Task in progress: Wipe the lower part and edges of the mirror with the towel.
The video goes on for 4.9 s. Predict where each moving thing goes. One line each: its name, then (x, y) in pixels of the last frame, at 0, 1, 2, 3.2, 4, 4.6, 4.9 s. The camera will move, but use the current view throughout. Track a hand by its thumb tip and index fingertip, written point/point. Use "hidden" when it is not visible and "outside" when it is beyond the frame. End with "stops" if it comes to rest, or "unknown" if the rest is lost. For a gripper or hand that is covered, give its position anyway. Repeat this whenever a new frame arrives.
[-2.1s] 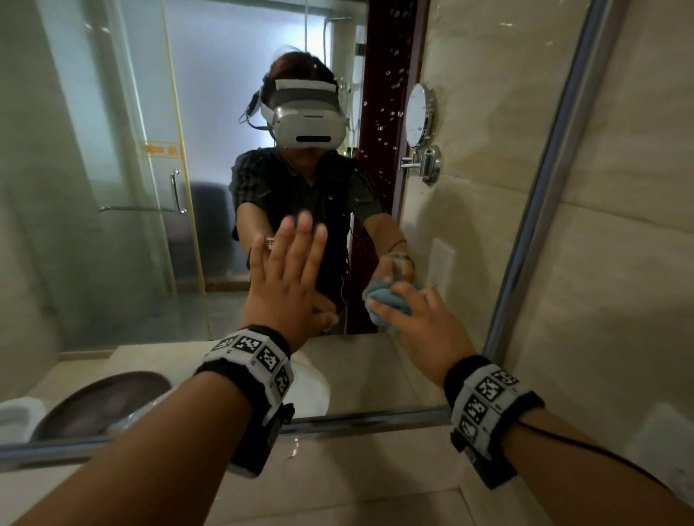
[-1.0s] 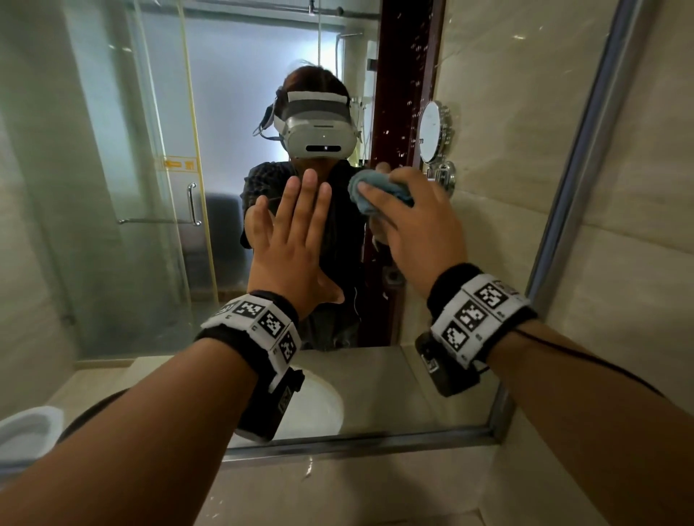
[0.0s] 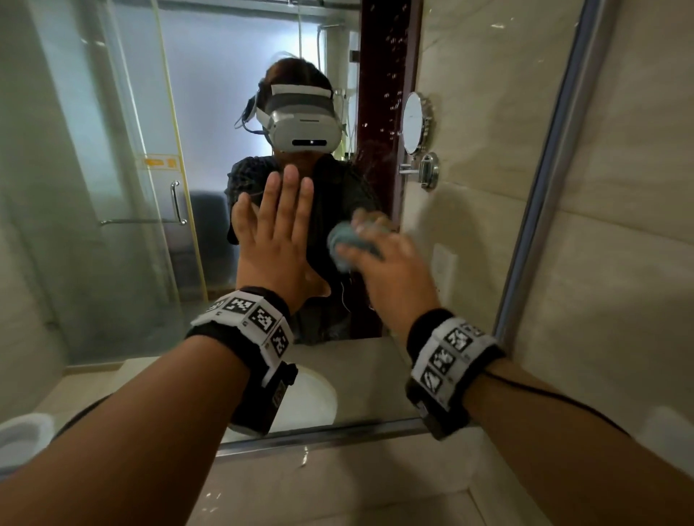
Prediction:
blue towel: (352, 245) (436, 251) (507, 213) (396, 260) (352, 186) (356, 283) (383, 211)
left hand: (328, 286)/(300, 185) (365, 307)/(354, 200) (367, 309)/(355, 202) (365, 295)/(361, 200) (317, 271)/(303, 153) (324, 269)/(302, 151) (318, 277)/(312, 177)
right hand: (362, 265)/(341, 242) (442, 266)/(428, 237) (501, 225)/(512, 186) (387, 281)/(370, 250) (336, 224)/(327, 194) (369, 318)/(335, 295) (355, 247)/(354, 228)

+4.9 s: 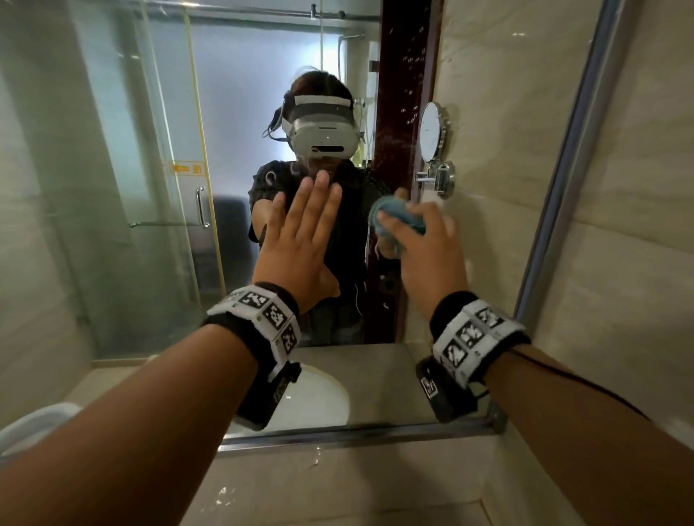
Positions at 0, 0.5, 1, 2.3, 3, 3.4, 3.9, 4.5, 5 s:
blue towel: (398, 220) (441, 215) (403, 175) (358, 163) (357, 188) (381, 173) (405, 198) (531, 155) (524, 172)
left hand: (334, 281)/(331, 187) (336, 303)/(329, 197) (348, 219)/(337, 105) (355, 217)/(319, 76) (359, 215)/(321, 75) (357, 222)/(326, 78) (358, 224)/(328, 78) (386, 206)/(363, 53) (389, 208)/(364, 54)
right hand: (371, 254)/(370, 236) (439, 235)/(420, 203) (405, 195)/(396, 157) (372, 188)/(344, 158) (349, 214)/(334, 187) (379, 199)/(365, 163) (414, 231)/(388, 195) (525, 161)/(530, 122) (515, 188)/(519, 146)

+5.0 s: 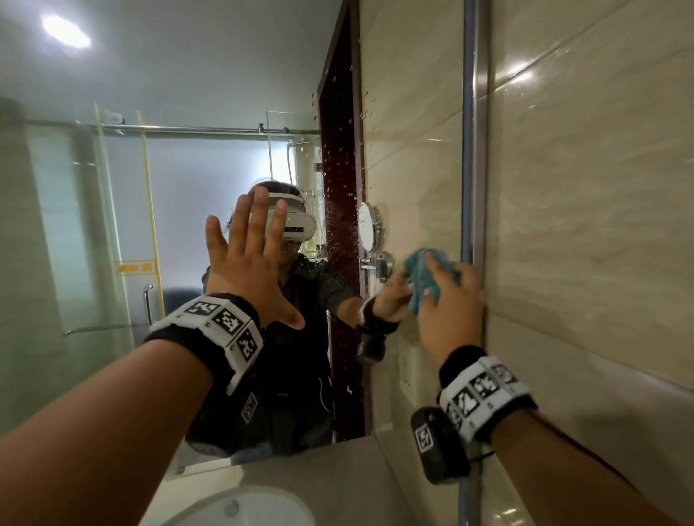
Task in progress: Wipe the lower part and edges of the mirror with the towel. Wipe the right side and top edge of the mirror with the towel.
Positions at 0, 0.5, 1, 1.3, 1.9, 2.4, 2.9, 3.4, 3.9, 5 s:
blue towel: (433, 275) (309, 285) (305, 262) (311, 233) (285, 218) (281, 253) (311, 228) (342, 196) (374, 192) (312, 303)
left hand: (315, 320)/(274, 197) (317, 309)/(268, 198) (314, 310)/(268, 200) (313, 312)/(268, 200) (292, 290)/(241, 178) (292, 291)/(241, 179) (292, 292)/(244, 178) (295, 293)/(243, 176) (293, 295)/(244, 177) (285, 313)/(289, 280)
right hand: (429, 290)/(424, 253) (319, 316)/(292, 285) (315, 303)/(287, 271) (316, 262)/(289, 223) (284, 241)/(266, 205) (297, 299)/(266, 271) (321, 257)/(294, 227) (340, 219)/(321, 179) (375, 213)/(366, 166) (327, 279)/(326, 283)

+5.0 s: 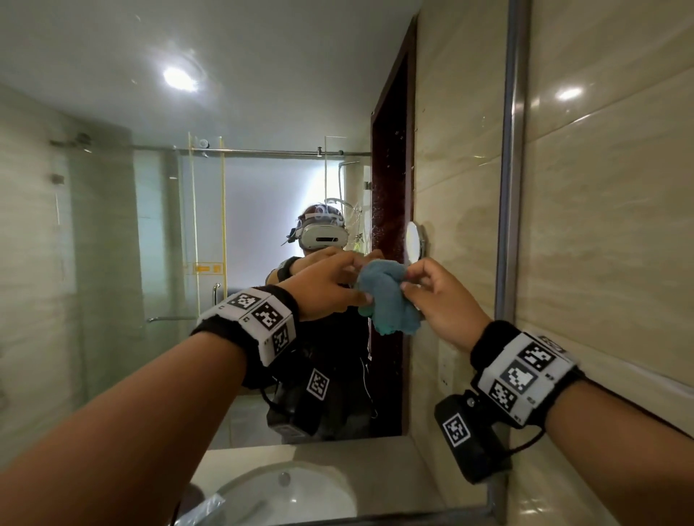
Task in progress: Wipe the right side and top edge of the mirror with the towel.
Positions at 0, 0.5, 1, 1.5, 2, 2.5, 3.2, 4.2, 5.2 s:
blue towel: (388, 295) (376, 299) (372, 314) (366, 318) (380, 306) (373, 293) (406, 230) (365, 234) (368, 262)
left hand: (371, 300)/(373, 279) (363, 292)/(361, 279) (352, 309)/(351, 286) (349, 294)/(348, 285) (372, 290)/(369, 292) (365, 300)/(362, 273) (369, 269)/(366, 219) (367, 279)/(345, 198) (368, 278)/(346, 197)
right hand: (398, 280)/(398, 282) (389, 288)/(377, 265) (395, 284)/(401, 286) (377, 301)/(374, 289) (391, 295)/(396, 282) (375, 299)/(390, 283) (415, 232)/(409, 205) (367, 249)/(354, 222) (371, 269)/(351, 251)

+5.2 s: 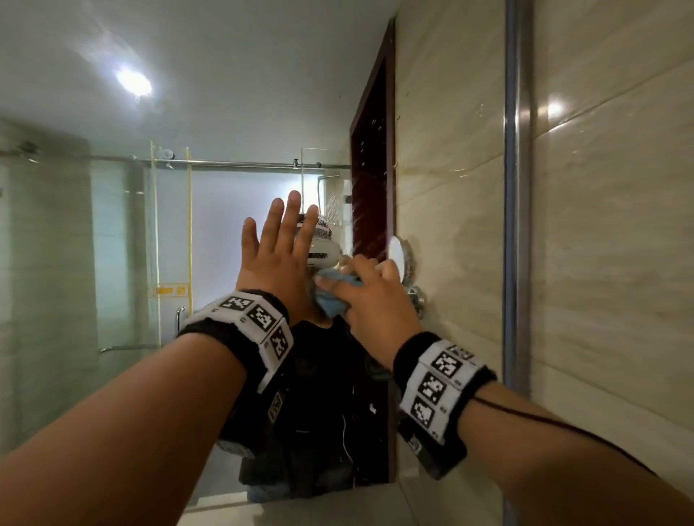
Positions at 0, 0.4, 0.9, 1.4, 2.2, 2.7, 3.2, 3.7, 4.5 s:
blue towel: (337, 290) (378, 289) (427, 261) (466, 258) (361, 196) (352, 194) (341, 201) (345, 205) (366, 182)
left hand: (339, 311)/(305, 202) (340, 317)/(306, 202) (344, 320)/(308, 200) (343, 322)/(308, 202) (343, 318)/(308, 203) (354, 262)/(305, 167) (355, 263)/(317, 157) stops
right hand: (342, 299)/(315, 276) (385, 300)/(361, 274) (423, 254)/(437, 237) (480, 260)/(474, 231) (370, 185)/(351, 166) (357, 195)/(339, 172) (346, 210)/(324, 181) (351, 211)/(325, 185) (361, 155)/(347, 141)

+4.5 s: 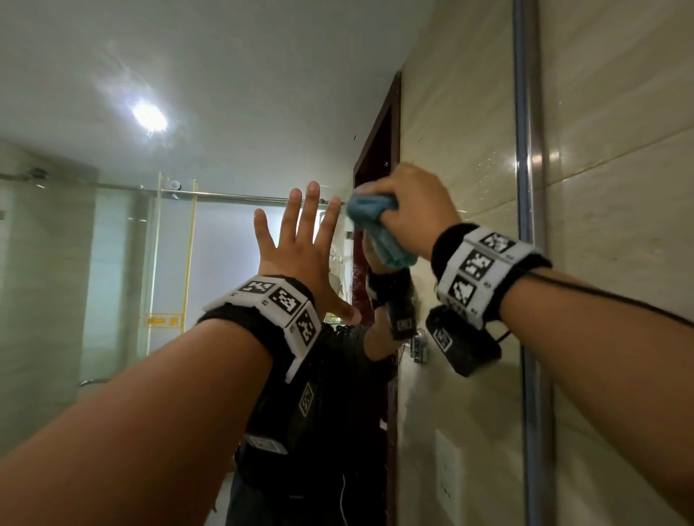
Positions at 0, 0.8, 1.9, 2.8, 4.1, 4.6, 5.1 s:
blue towel: (378, 223) (377, 216) (371, 156) (408, 155) (460, 185) (460, 179) (463, 160)
right hand: (374, 196)/(360, 181) (372, 224)/(366, 206) (380, 163)/(367, 144) (410, 152)/(402, 129) (461, 197)/(449, 170) (467, 187)/(447, 159) (453, 167)/(436, 139)

